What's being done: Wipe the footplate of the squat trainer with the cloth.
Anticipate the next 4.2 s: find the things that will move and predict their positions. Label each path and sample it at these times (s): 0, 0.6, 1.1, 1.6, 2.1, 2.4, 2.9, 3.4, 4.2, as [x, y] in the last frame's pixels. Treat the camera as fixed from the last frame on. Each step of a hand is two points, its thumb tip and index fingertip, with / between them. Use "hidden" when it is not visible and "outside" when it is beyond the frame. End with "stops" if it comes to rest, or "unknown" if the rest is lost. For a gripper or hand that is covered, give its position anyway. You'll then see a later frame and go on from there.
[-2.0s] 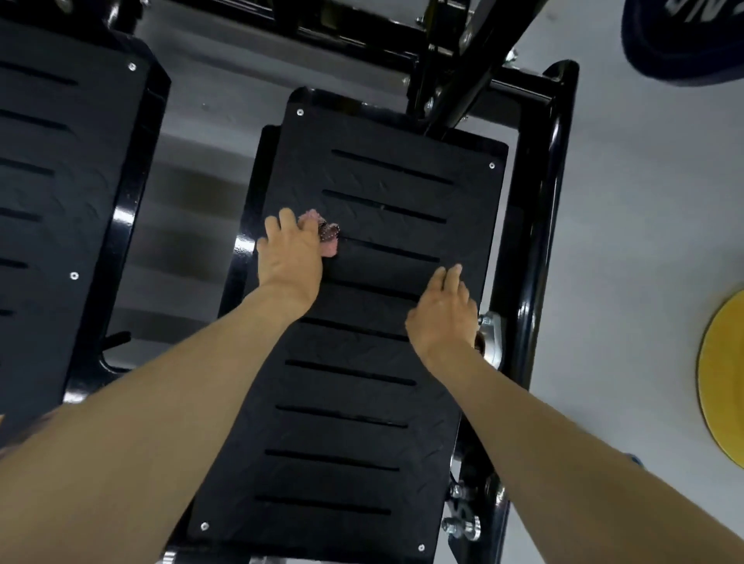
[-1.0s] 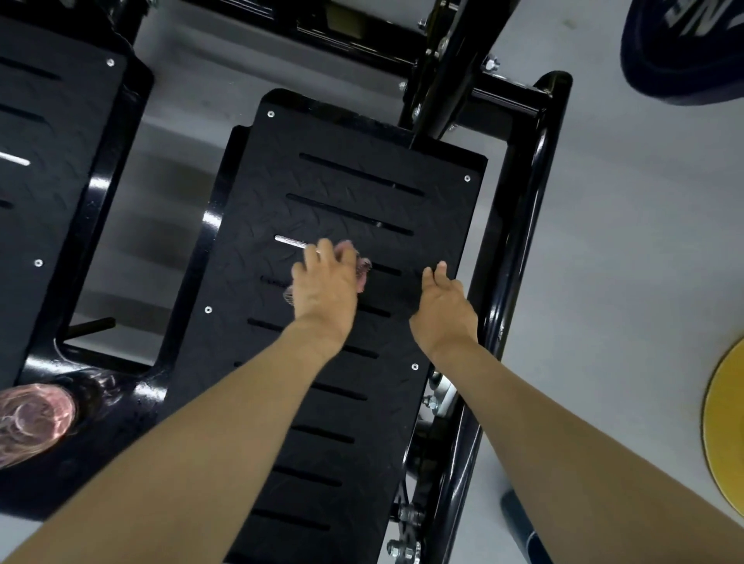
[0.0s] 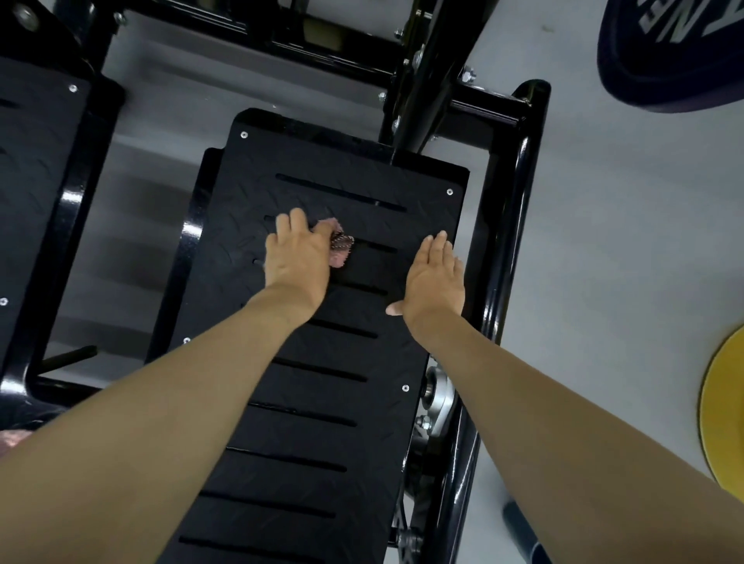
pink cloth: [334, 242] [326, 241] [370, 255] [289, 182] [415, 217] [336, 197] [392, 215] [295, 230] [303, 274]
left hand: [305, 253]/[322, 211] [299, 248]/[326, 205] [344, 262]/[367, 219] [257, 200]/[271, 155] [405, 220]/[403, 185] [307, 208]/[330, 162] [372, 217]/[384, 182] [257, 265]/[284, 217] [279, 313]/[293, 254]
right hand: [390, 308]/[435, 234] [401, 311]/[434, 235] [406, 306]/[435, 235] [402, 308]/[434, 235] [400, 308]/[433, 235] [399, 310]/[434, 237] [403, 309]/[433, 236] [401, 307]/[435, 234] [401, 408]/[419, 364]

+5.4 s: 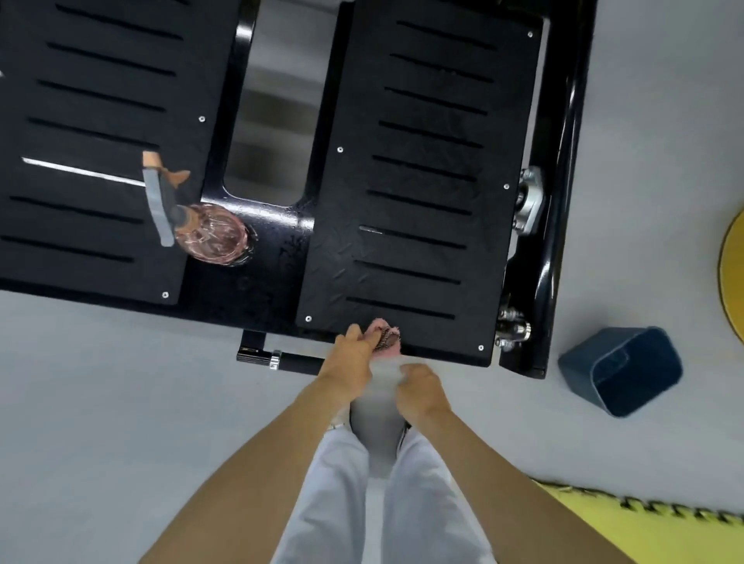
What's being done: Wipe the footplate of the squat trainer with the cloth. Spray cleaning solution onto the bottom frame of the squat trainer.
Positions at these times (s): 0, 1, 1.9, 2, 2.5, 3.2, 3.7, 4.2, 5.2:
pink cloth: [382, 340] [377, 310] [584, 284] [627, 283] [693, 236] [660, 102] [656, 61] [654, 79] [617, 317]
pink spray bottle with grey trigger head: [206, 230] [219, 230] [595, 232] [644, 232] [709, 181] [609, 63] [568, 47] [600, 76] [565, 379]
left hand: [364, 362]/[379, 331] [190, 195]/[186, 206] [705, 128]/[667, 166] outside outside outside outside [639, 14]/[621, 21] [573, 329]/[563, 324]
right hand: [403, 385]/[398, 370] [380, 310]/[380, 285] [673, 235]/[612, 236] [722, 227]/[645, 238] outside/[674, 185] [646, 54]/[630, 84] [643, 45]/[638, 54] [642, 58]/[632, 75] [615, 289]/[607, 301]

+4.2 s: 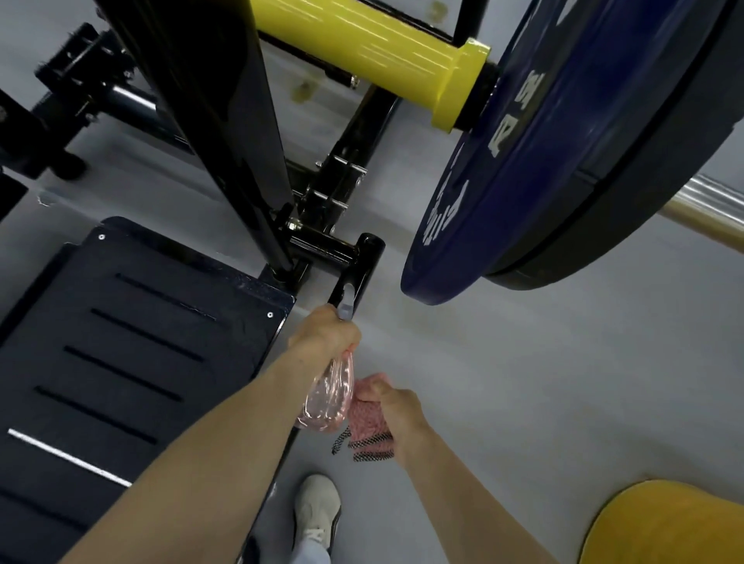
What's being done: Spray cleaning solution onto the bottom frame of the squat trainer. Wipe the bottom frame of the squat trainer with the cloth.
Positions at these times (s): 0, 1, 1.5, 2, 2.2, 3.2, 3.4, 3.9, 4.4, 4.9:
pink cloth: [369, 419] outside outside outside outside outside outside [294, 377] [355, 233] [316, 231]
pink spray bottle with grey trigger head: [329, 384] outside outside outside outside outside outside hidden hidden hidden
left hand: [349, 346]/[350, 337] outside outside outside outside outside outside [294, 379]/[297, 376] [346, 252]/[349, 230] [300, 265]/[305, 237]
right hand: [354, 392]/[357, 398] outside outside outside outside outside outside [336, 397]/[330, 378] [349, 299]/[379, 296] [331, 302]/[344, 310]

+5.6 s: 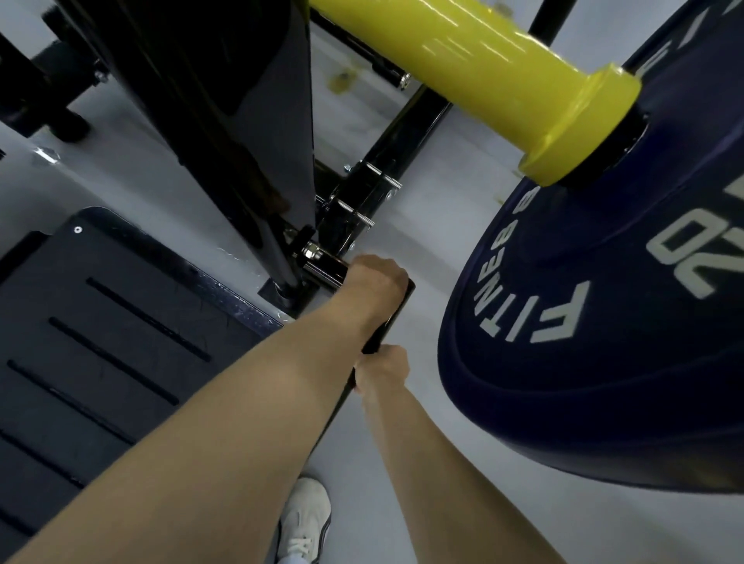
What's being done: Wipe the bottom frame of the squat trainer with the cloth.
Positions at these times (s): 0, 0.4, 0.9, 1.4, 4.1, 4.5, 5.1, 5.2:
pink cloth: [329, 258] [325, 257] [380, 268] [415, 299] hidden hidden [364, 370] [333, 418]
left hand: [379, 283]/[382, 282] [319, 274]/[314, 277] [364, 285]/[382, 256] [399, 313]/[423, 312] unknown

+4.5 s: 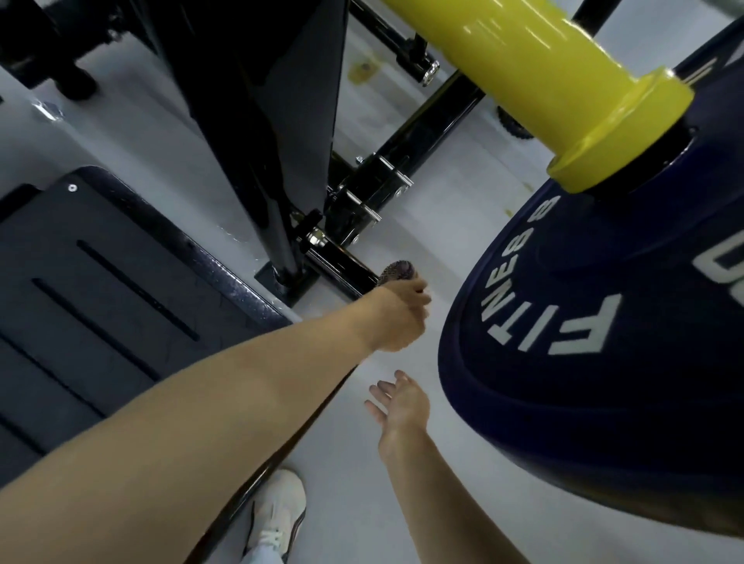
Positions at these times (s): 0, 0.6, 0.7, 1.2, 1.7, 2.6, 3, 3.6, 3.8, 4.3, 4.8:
pink cloth: hidden [358, 366] [320, 413] [348, 346] [327, 356] [289, 374] [212, 463] [254, 473] [338, 369] [288, 439] [247, 496]
right hand: [396, 377]/[390, 376] [408, 369]/[388, 372] [402, 379]/[379, 385] [375, 365]/[359, 371] [376, 354]/[357, 358] [335, 399]/[318, 403] [326, 410]/[317, 418] [325, 426]/[302, 432] [351, 404]/[329, 412] [355, 406]/[329, 417] [291, 513]/[264, 522]

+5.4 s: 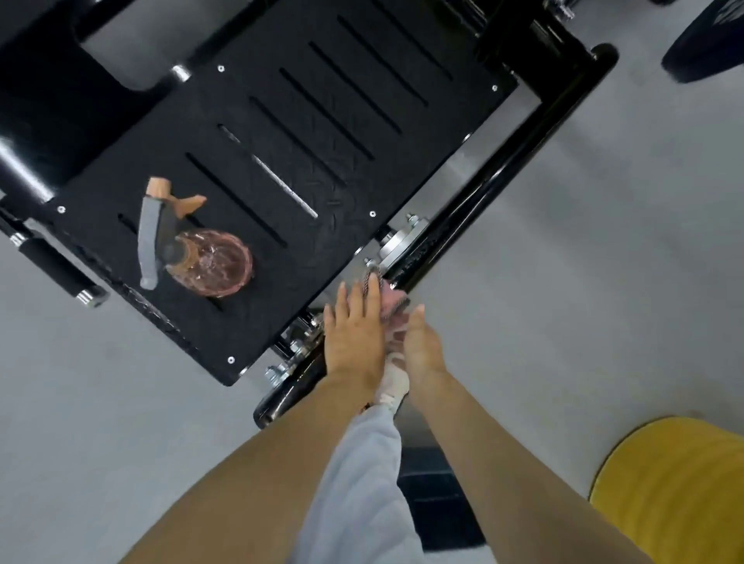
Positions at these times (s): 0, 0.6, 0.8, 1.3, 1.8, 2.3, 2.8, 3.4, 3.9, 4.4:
pink cloth: [391, 302] [349, 335] [356, 299] [365, 313] [291, 390] [259, 385] [275, 428] [284, 418] [321, 390] [426, 319]
left hand: [374, 324]/[367, 266] [342, 327]/[337, 315] [355, 291]/[354, 318] [359, 343]/[366, 295] [281, 419]/[283, 374] [252, 396]/[261, 397] [270, 413]/[275, 412] [263, 410]/[278, 400] [336, 384]/[324, 388] [420, 297]/[414, 302]
right hand: [418, 303]/[386, 318] [383, 319]/[359, 334] [395, 316]/[364, 335] [399, 315]/[370, 333] [361, 351]/[343, 364] [359, 351]/[335, 369] [352, 359]/[333, 374] [370, 345]/[359, 364] [433, 304]/[404, 324] [472, 288]/[442, 304]

